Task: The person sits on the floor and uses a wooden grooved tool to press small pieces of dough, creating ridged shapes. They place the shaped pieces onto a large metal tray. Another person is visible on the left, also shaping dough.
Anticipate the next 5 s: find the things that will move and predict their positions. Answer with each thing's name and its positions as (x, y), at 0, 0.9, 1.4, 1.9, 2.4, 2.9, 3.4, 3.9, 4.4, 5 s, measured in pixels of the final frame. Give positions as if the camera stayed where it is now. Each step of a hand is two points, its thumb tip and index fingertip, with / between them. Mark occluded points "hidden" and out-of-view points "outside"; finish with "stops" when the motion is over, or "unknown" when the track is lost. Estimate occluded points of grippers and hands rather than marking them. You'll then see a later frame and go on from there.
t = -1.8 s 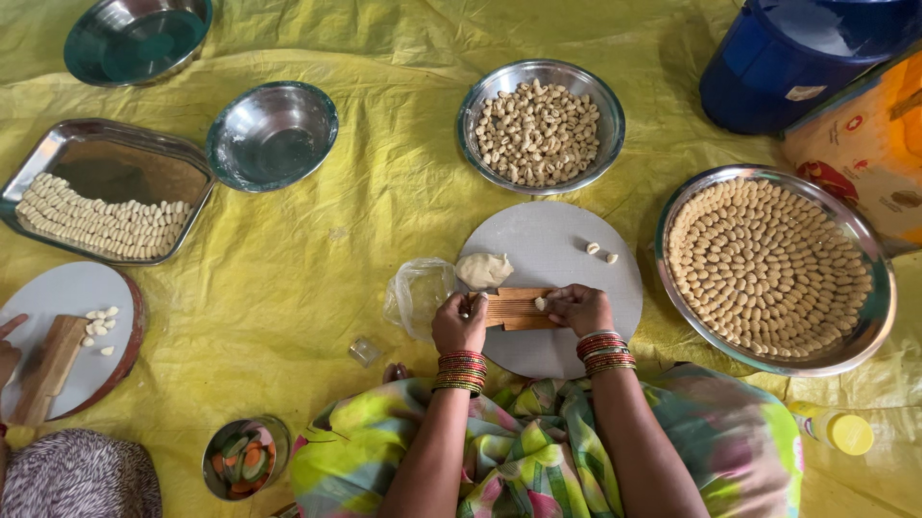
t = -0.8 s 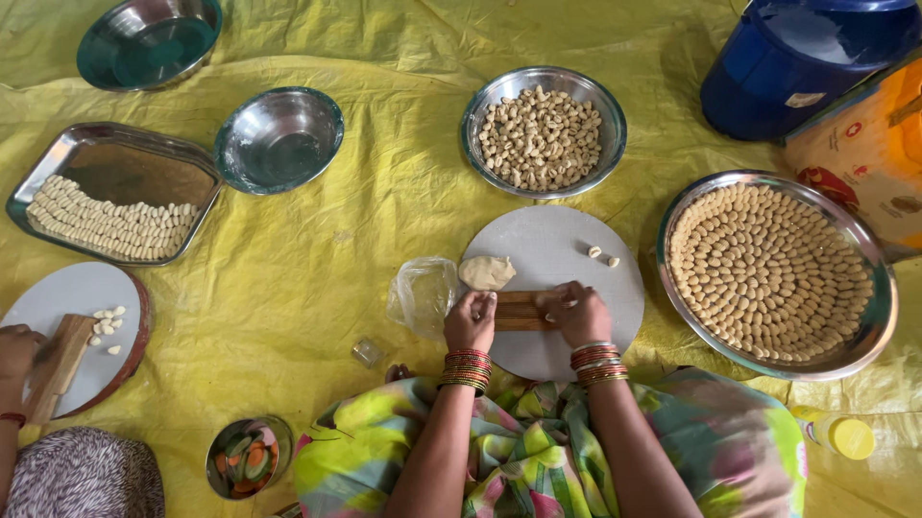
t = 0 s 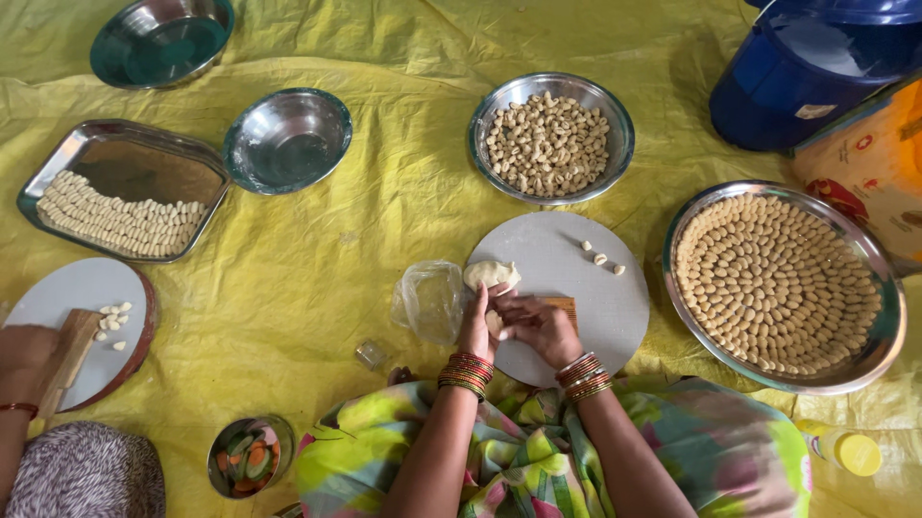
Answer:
small lump of dough: (494, 322) (520, 325) (520, 315) (510, 311) (507, 314) (506, 311) (506, 309) (506, 307) (506, 306) (513, 307)
small dough piece: hidden hidden hidden hidden hidden (557, 281) (559, 283) (548, 300) hidden hidden
left hand: (479, 284)/(508, 286) (517, 306)/(530, 311) (522, 312)/(529, 311) (495, 293)/(502, 295) (500, 289)/(503, 295) (509, 304)/(514, 302) (484, 291)/(477, 301) (500, 309)/(482, 307) (509, 299)/(509, 309) (513, 306)/(512, 318)
right hand: (512, 329)/(507, 302) (532, 311)/(527, 302) (541, 304)/(535, 286) (534, 302)/(525, 293) (516, 318)/(513, 303) (554, 287)/(558, 275) (557, 283)/(558, 284) (554, 284)/(546, 289) (524, 313)/(515, 299) (527, 305)/(526, 297)

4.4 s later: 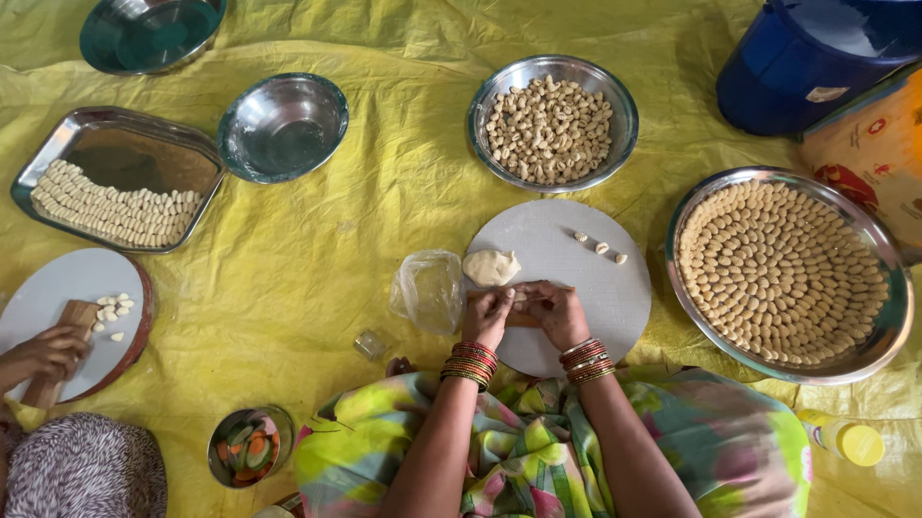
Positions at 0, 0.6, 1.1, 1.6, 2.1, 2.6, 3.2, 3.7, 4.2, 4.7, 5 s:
small lump of dough: (509, 298) (516, 299) (490, 309) (491, 304) (500, 310) hidden hidden hidden hidden hidden hidden
small dough piece: hidden hidden (561, 280) (551, 279) (540, 283) (551, 293) (570, 280) (534, 305) (530, 309) (539, 306) (547, 305)
left hand: (512, 291)/(512, 301) (516, 298)/(515, 310) (492, 297)/(493, 291) (500, 309)/(501, 283) (498, 285)/(507, 275) (487, 299)/(463, 295) (489, 287)/(475, 305) stops
right hand: (527, 305)/(518, 291) (530, 298)/(529, 290) (564, 282)/(563, 270) (548, 281)/(551, 275) (537, 284)/(533, 287) (557, 277)/(549, 284) (570, 278)/(571, 273) (541, 306)/(538, 301) (531, 311)/(537, 301) (541, 306)/(545, 300) (550, 306)/(552, 299)

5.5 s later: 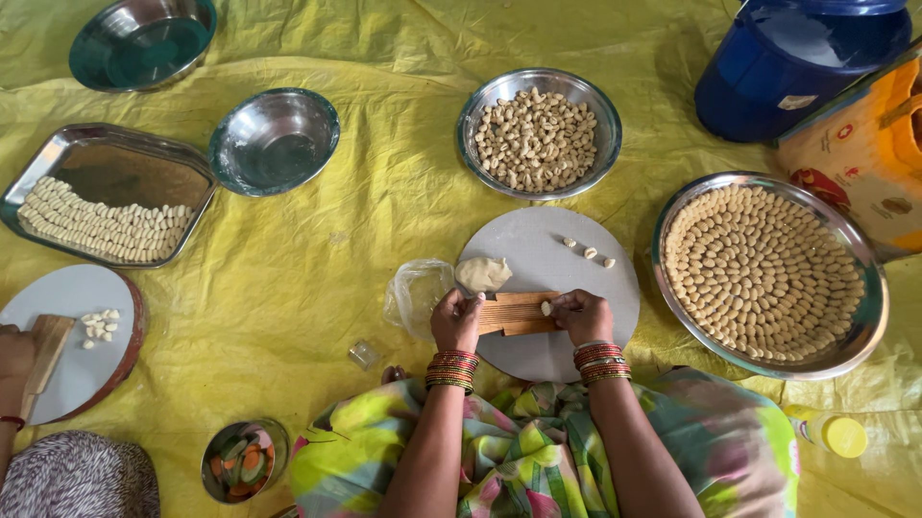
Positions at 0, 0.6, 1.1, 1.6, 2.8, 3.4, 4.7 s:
small lump of dough: hidden hidden hidden (486, 306) (510, 311) (478, 317) hidden
small dough piece: (546, 308) (549, 306) (565, 292) (562, 250) stops
left hand: (480, 294)/(465, 313) (470, 299)/(462, 313) (464, 303)/(459, 301) (489, 299)/(495, 287) (513, 311)/(513, 320) (474, 305)/(488, 297) (493, 340)/(472, 307)
right hand: (554, 308)/(556, 304) (555, 295)/(563, 291) (569, 288)/(568, 280) (555, 285)/(566, 255) (527, 310)/(519, 299) (576, 283)/(575, 277) (579, 280)/(570, 284)

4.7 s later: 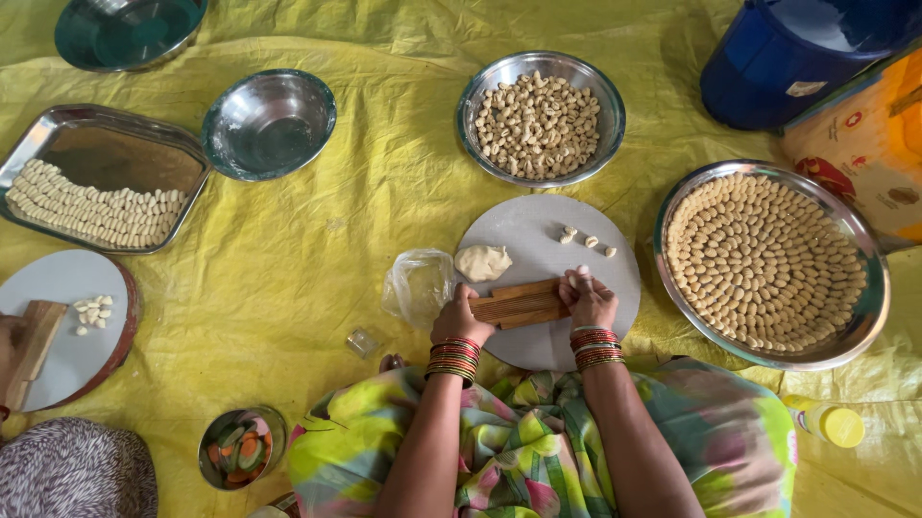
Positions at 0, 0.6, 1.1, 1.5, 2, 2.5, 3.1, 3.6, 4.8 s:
small dough piece: (572, 278) (540, 287) (519, 296) (526, 295) (537, 294) (543, 293) (561, 291) (569, 289) (559, 247)
left hand: (492, 329)/(472, 295) (492, 287)/(481, 299) (490, 286)/(477, 299) (487, 285)/(477, 297) (487, 287)/(479, 294) (486, 288)/(478, 296) (482, 291)/(469, 303) (468, 293)/(460, 284) (507, 296)/(514, 285)
right hand: (580, 268)/(571, 273) (544, 284)/(543, 280) (519, 297)/(523, 290) (525, 295)/(531, 289) (538, 294)/(542, 289) (551, 295)/(552, 289) (569, 292)/(564, 287) (551, 288)/(566, 285) (511, 316)/(504, 296)

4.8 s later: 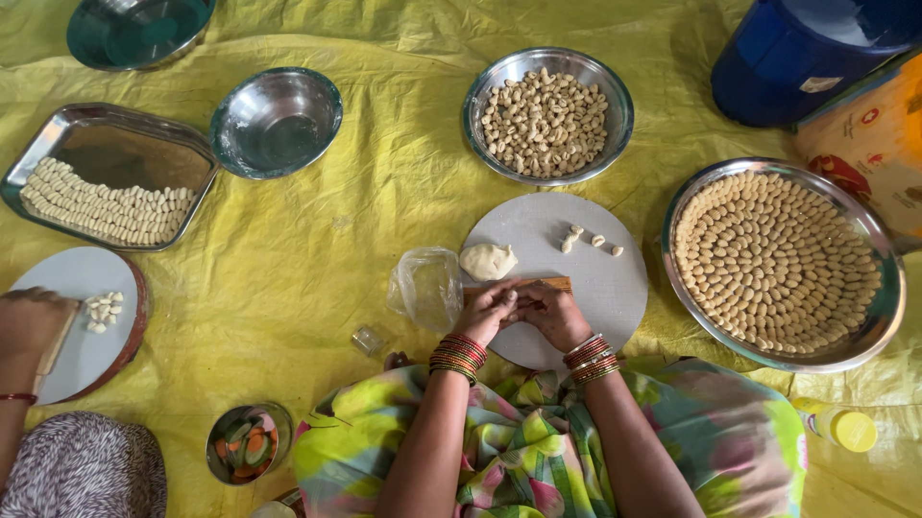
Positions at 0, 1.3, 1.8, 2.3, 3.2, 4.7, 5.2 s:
small dough piece: hidden hidden (556, 276) (560, 270) (561, 275) (522, 295) (532, 292)
left hand: (513, 295)/(520, 284) (509, 303)/(511, 309) (496, 285)/(501, 293) (473, 291)/(460, 285) (473, 325)/(468, 296) (493, 285)/(484, 299) (491, 284)/(481, 300)
right hand: (516, 315)/(510, 295) (547, 281)/(551, 270) (568, 280)/(557, 269) (567, 267)/(556, 269) (565, 272)/(562, 269) (523, 297)/(524, 290) (533, 293)/(537, 287)

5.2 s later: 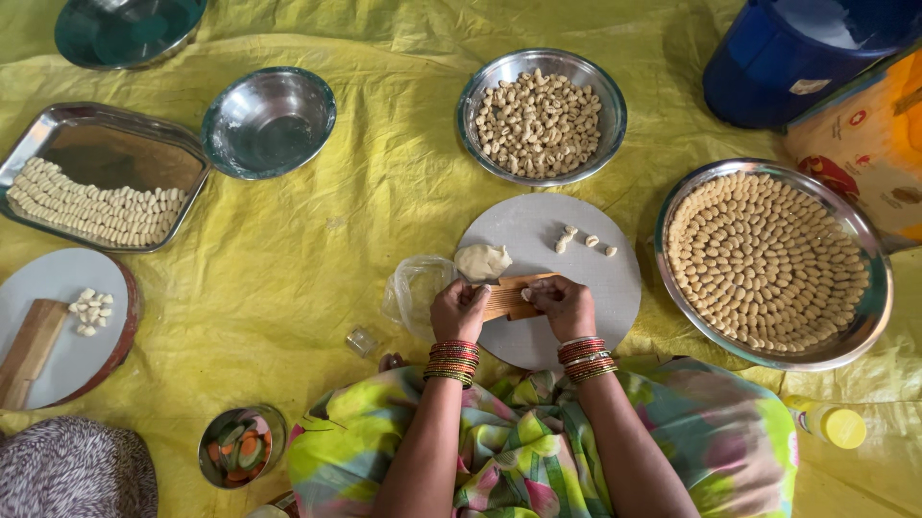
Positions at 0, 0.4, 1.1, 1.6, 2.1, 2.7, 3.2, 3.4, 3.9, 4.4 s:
small dough piece: (527, 294) (537, 292) (557, 288) (574, 270) (585, 253) stops
left hand: (487, 286)/(476, 301) (486, 287)/(476, 303) (479, 290)/(466, 305) (471, 296)/(458, 295) (481, 295)/(476, 298) (492, 286)/(503, 277) (509, 298)/(521, 298) (509, 300)/(520, 300) (511, 301)/(516, 303) (490, 281)/(504, 300)
right hand: (529, 295)/(532, 289) (543, 294)/(543, 287) (565, 290)/(559, 285) (586, 293)/(583, 267) (580, 293)/(584, 260) (499, 320)/(495, 299) (522, 311)/(514, 298) (527, 309)/(515, 295) (534, 301)/(525, 286) (556, 287)/(555, 276)

